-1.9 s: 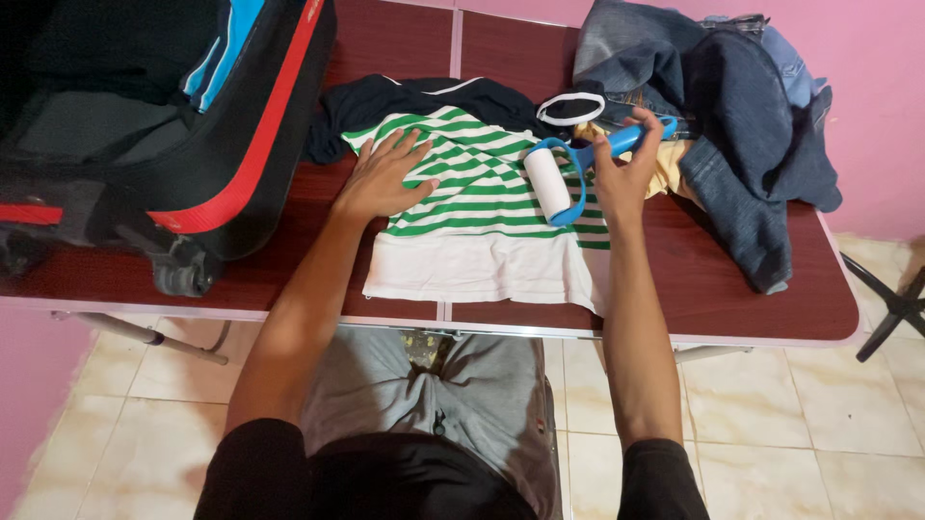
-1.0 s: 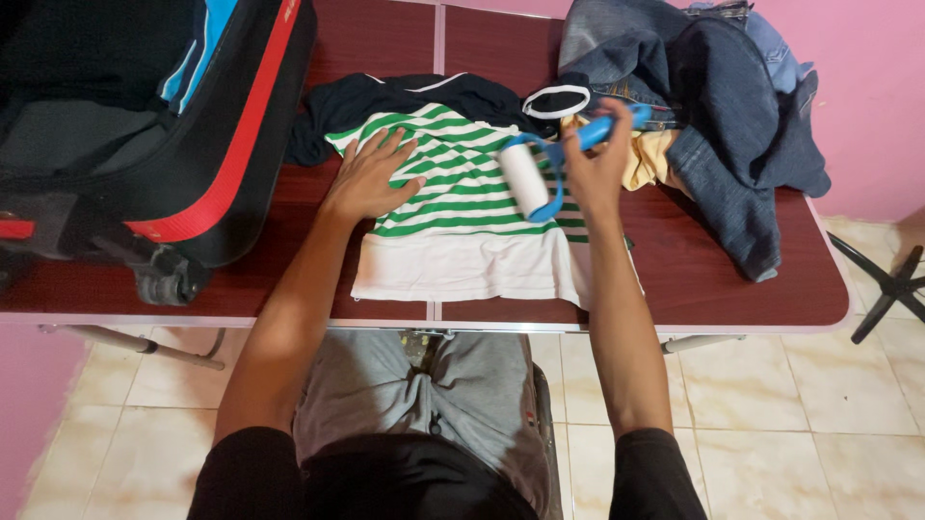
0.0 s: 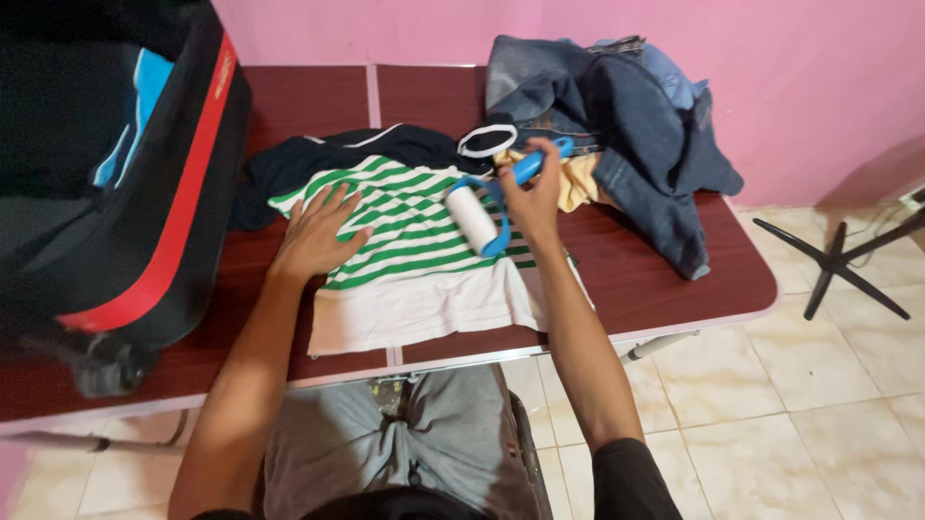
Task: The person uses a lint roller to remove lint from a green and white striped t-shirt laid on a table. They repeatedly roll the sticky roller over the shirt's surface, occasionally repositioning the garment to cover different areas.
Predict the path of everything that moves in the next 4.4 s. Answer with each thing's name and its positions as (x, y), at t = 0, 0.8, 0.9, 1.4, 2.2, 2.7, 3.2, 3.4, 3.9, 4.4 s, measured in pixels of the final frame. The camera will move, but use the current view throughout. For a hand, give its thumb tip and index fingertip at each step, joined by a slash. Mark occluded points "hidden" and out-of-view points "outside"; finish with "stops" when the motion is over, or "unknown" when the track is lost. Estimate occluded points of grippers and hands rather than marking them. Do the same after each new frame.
blue lint roller: (494, 198) (486, 207) (505, 201) (478, 210) (526, 179) (536, 215) (555, 245) (562, 252) (495, 270) (425, 188)
green and white striped t-shirt: (412, 235) (412, 235) (412, 235) (401, 236) (412, 260) (407, 264) (406, 275) (402, 270) (400, 282) (397, 276)
left hand: (368, 233)/(357, 194) (370, 236)/(360, 200) (372, 237)/(360, 200) (413, 259)/(400, 211) (423, 344)/(400, 269) (461, 287)/(446, 227) (463, 270)/(439, 214) (474, 274)/(444, 210) (419, 253)/(394, 209) (390, 233)/(371, 194)
right hand: (504, 168)/(529, 140) (493, 173)/(519, 141) (514, 171)/(542, 139) (486, 185)/(508, 150) (547, 148)/(584, 107) (553, 197)/(620, 191) (589, 252)/(630, 252) (598, 268)/(611, 243) (521, 286)/(529, 268) (452, 229)/(448, 189)

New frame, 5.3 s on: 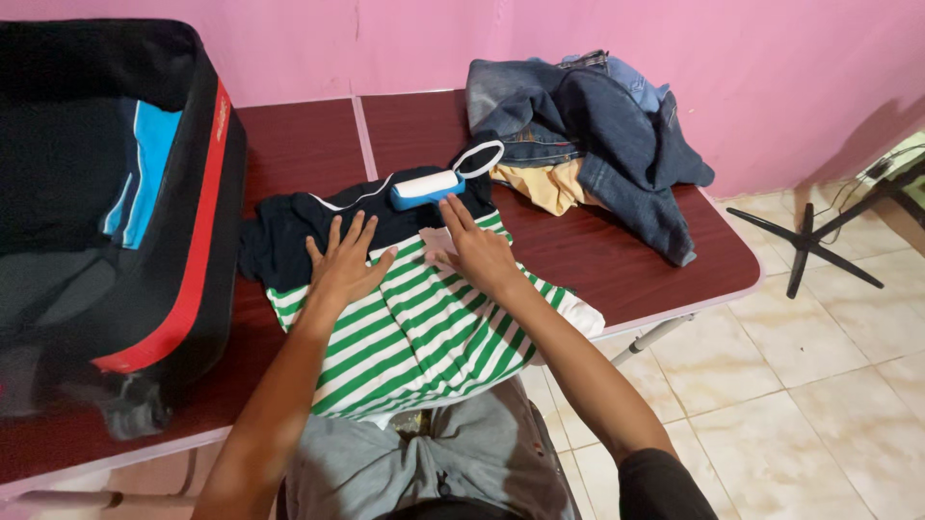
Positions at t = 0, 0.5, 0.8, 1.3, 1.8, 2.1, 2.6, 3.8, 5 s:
blue lint roller: (434, 195) (491, 298) (454, 219) (490, 294) (452, 206) (482, 279) (454, 213) (475, 277) (569, 242)
left hand: (394, 253)/(372, 220) (398, 258)/(377, 225) (394, 256)/(373, 223) (392, 256)/(370, 224) (390, 254)/(367, 223) (390, 256)/(368, 224) (388, 258)/(367, 226) (389, 257)/(370, 225) (460, 236)/(449, 203)
right hand: (435, 254)/(446, 200) (488, 382)/(511, 315) (457, 282)/(469, 227) (488, 378)/(508, 316) (458, 258)/(465, 210) (487, 343)/(497, 292) (456, 271)/(466, 222) (476, 348)/(489, 296) (593, 294)/(599, 257)

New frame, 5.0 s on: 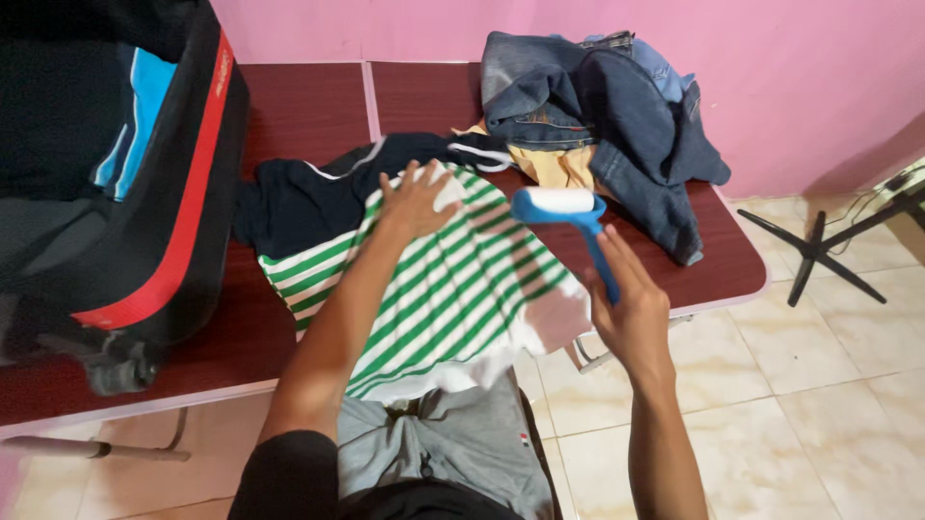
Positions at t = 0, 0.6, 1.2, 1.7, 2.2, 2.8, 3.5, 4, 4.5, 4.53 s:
blue lint roller: (572, 218) (515, 257) (525, 295) (492, 222) (507, 252) (552, 303) (522, 240) (539, 249) (529, 243) (539, 251)
left hand: (459, 207)/(450, 172) (422, 268)/(423, 220) (434, 228)/(434, 199) stops
right hand: (594, 274)/(603, 235) (542, 311)/(537, 271) (550, 365)/(551, 322) (505, 281)/(505, 241) (522, 317)/(524, 277) (586, 371)/(585, 334) (559, 294)/(551, 257) (562, 315)/(567, 269) (557, 302)/(558, 258) (567, 314)/(570, 271)

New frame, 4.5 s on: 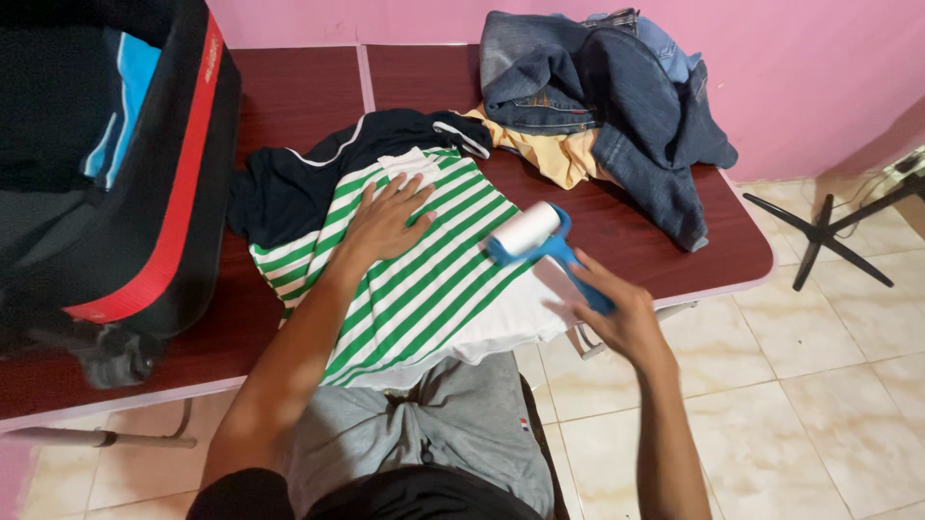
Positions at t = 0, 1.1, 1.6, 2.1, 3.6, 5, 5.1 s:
blue lint roller: (542, 244) (548, 269) (511, 211) (494, 181) (513, 255) (445, 193) (422, 170)
green and white striped t-shirt: (405, 246) (405, 246) (405, 246) (415, 238) (417, 222) stops
left hand: (431, 216)/(431, 187) (428, 217)/(427, 187) (430, 217)/(428, 187) (436, 200)/(434, 169) (375, 242)/(357, 190) (357, 224)/(333, 181) (357, 224)/(333, 180)
right hand: (569, 308)/(573, 265) (573, 327)/(581, 289) (528, 263)/(533, 226) (502, 252)/(510, 202) (561, 306)/(550, 264) (473, 254)/(467, 199) (441, 231)/(438, 175)

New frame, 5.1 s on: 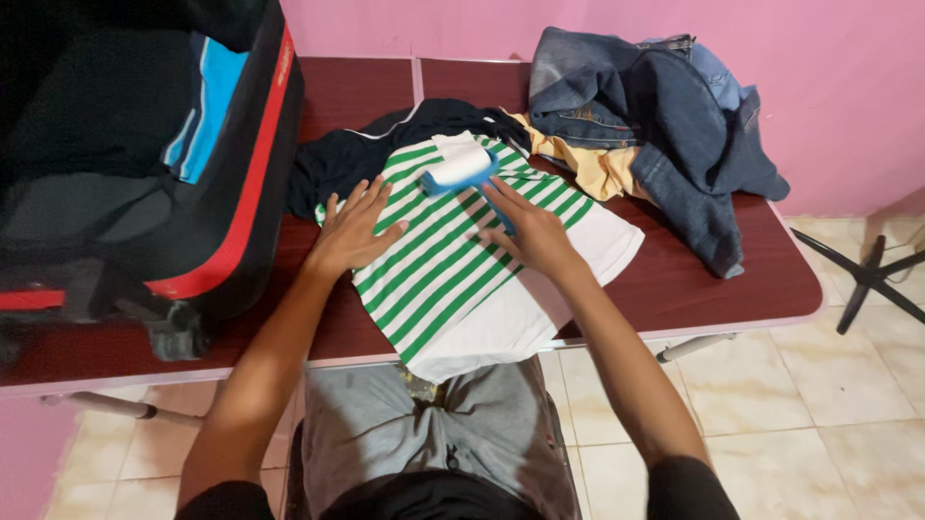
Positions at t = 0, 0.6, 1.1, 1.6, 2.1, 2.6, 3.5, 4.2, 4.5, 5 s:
blue lint roller: (470, 179) (563, 292) (480, 184) (503, 212) (556, 261) (476, 158) (498, 159) (519, 175) (530, 172) (530, 164)
green and white striped t-shirt: (461, 231) (461, 231) (461, 231) (461, 231) (461, 231) (461, 231) (461, 231) (461, 231) (487, 213) (478, 205)
left hand: (403, 226)/(385, 184) (400, 222)/(381, 183) (400, 224)/(383, 185) (402, 223)/(385, 185) (402, 224)/(385, 185) (403, 224)/(387, 185) (401, 221)/(386, 183) (437, 216)/(424, 171) (423, 182)/(405, 151) (410, 205)/(402, 166)
right hand: (483, 238)/(485, 185) (581, 364)/(593, 308) (493, 243)/(495, 188) (516, 280)/(523, 224) (575, 334)/(580, 278) (490, 207)/(489, 162) (514, 204)/(515, 158) (532, 241)/(543, 181) (552, 225)/(560, 173) (566, 200)/(561, 167)

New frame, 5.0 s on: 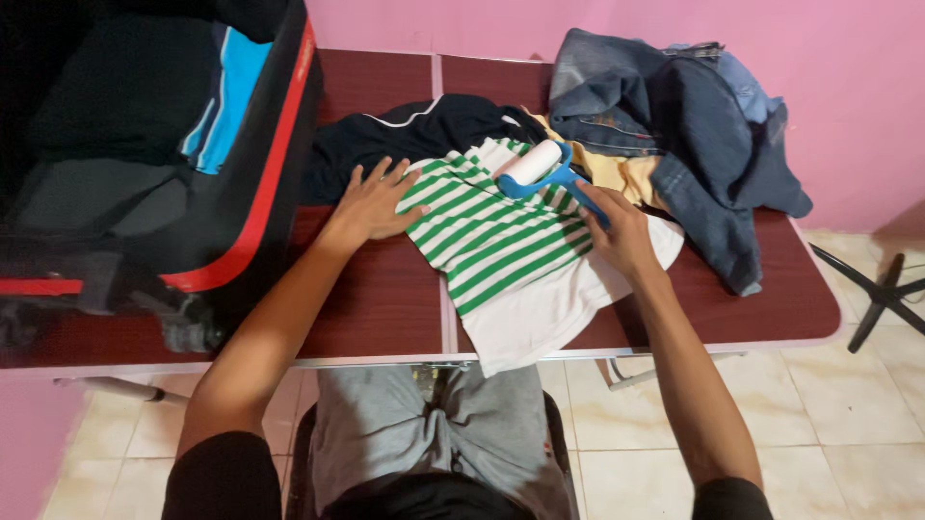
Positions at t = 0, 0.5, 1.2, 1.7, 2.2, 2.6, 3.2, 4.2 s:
blue lint roller: (548, 175) (442, 206) (531, 303) (483, 243) (555, 314) (580, 286) (410, 198) (482, 272)
green and white striped t-shirt: (493, 214) (483, 222) (483, 222) (484, 205) (481, 218) (482, 227) (475, 236) (475, 236)
left hand: (424, 211)/(416, 171) (379, 207)/(375, 173) (393, 217)/(382, 181) (394, 216)/(382, 180) (421, 246)/(410, 199) (462, 341)/(436, 245) (364, 199)/(346, 150) (380, 219)/(375, 187)
right hand: (583, 213)/(580, 179) (483, 243)/(465, 209) (579, 365)/(565, 325) (519, 298)/(508, 257) (605, 372)/(592, 332) (637, 338)/(634, 305) (449, 246)/(433, 207) (539, 328)/(516, 285)

